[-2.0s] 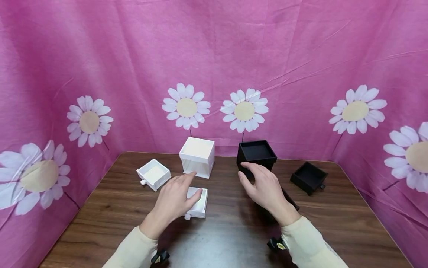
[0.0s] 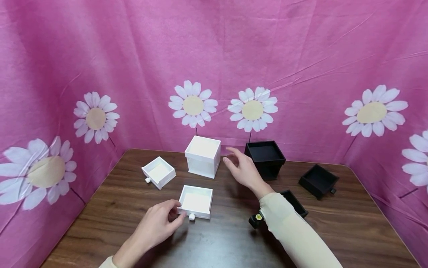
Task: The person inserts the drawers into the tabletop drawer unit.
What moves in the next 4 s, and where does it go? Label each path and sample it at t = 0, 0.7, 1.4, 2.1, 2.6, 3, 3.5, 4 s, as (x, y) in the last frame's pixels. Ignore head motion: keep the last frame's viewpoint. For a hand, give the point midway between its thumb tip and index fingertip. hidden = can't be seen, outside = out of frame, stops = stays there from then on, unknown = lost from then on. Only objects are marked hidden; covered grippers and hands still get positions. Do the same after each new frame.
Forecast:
left hand: (186, 214) (193, 222) (198, 223) (197, 224) (196, 218) (196, 215) (195, 214) (193, 210)
right hand: (229, 154) (222, 149) (217, 148) stops

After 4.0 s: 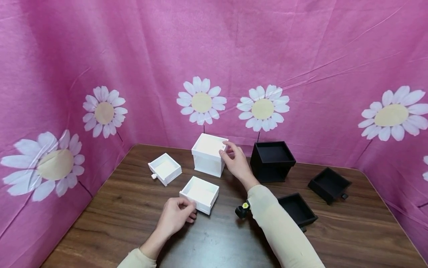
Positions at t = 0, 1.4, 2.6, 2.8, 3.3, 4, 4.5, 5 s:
small white drawer with knob: (200, 194) (200, 178) (203, 175) (203, 175) (204, 173) (206, 170) stops
left hand: (199, 210) (201, 192) (204, 189) (204, 190) (206, 187) (208, 181) (209, 178) (210, 176)

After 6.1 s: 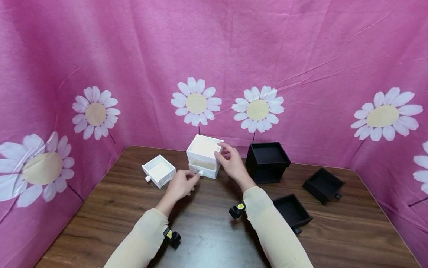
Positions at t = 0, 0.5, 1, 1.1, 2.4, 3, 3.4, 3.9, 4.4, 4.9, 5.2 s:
left hand: (202, 179) (191, 187) (179, 194) (177, 194) (145, 183) (149, 181) (150, 180) (151, 184) (152, 185) (153, 186) (156, 189)

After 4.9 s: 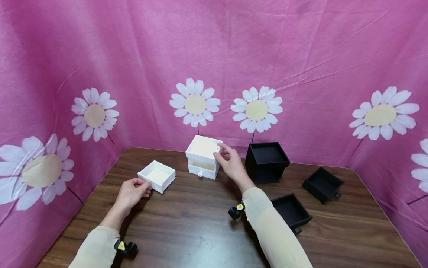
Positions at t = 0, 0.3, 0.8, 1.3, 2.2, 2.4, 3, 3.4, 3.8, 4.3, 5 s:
small white drawer with knob: (157, 176) (160, 178) (166, 180) (176, 179) (187, 176) (190, 176) (194, 174) (196, 172) stops
left hand: (152, 187) (155, 190) (161, 192) (171, 191) (186, 189) (188, 189) (193, 188) (196, 187) stops

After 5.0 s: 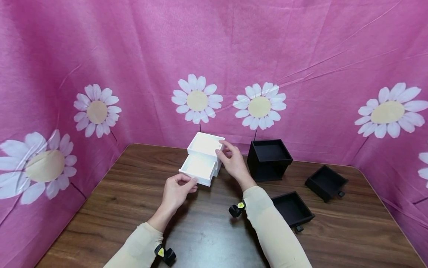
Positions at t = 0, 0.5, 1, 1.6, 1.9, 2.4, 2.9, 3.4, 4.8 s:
small white drawer with knob: (199, 168) (200, 166) (201, 164) (202, 162) stops
left hand: (199, 183) (201, 181) (202, 176) (205, 170) (206, 168) (208, 164) (208, 164) (205, 167) (217, 178)
right hand: (221, 146) (221, 146) (222, 146) (222, 146) (222, 146) (222, 146) (221, 146) (224, 146) (245, 167)

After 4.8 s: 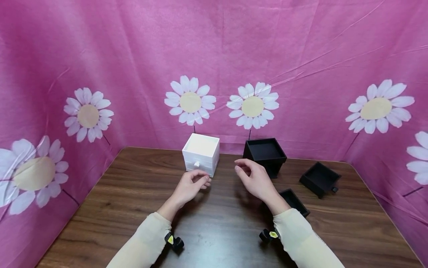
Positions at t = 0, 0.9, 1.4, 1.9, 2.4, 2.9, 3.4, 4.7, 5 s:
left hand: (212, 179) (229, 178) (238, 170) (243, 162) (247, 157) (250, 151) (256, 147) stops
right hand: (240, 166) (260, 173) (270, 178) (279, 187) (290, 192) (305, 202) (313, 215) (298, 230) (297, 229)

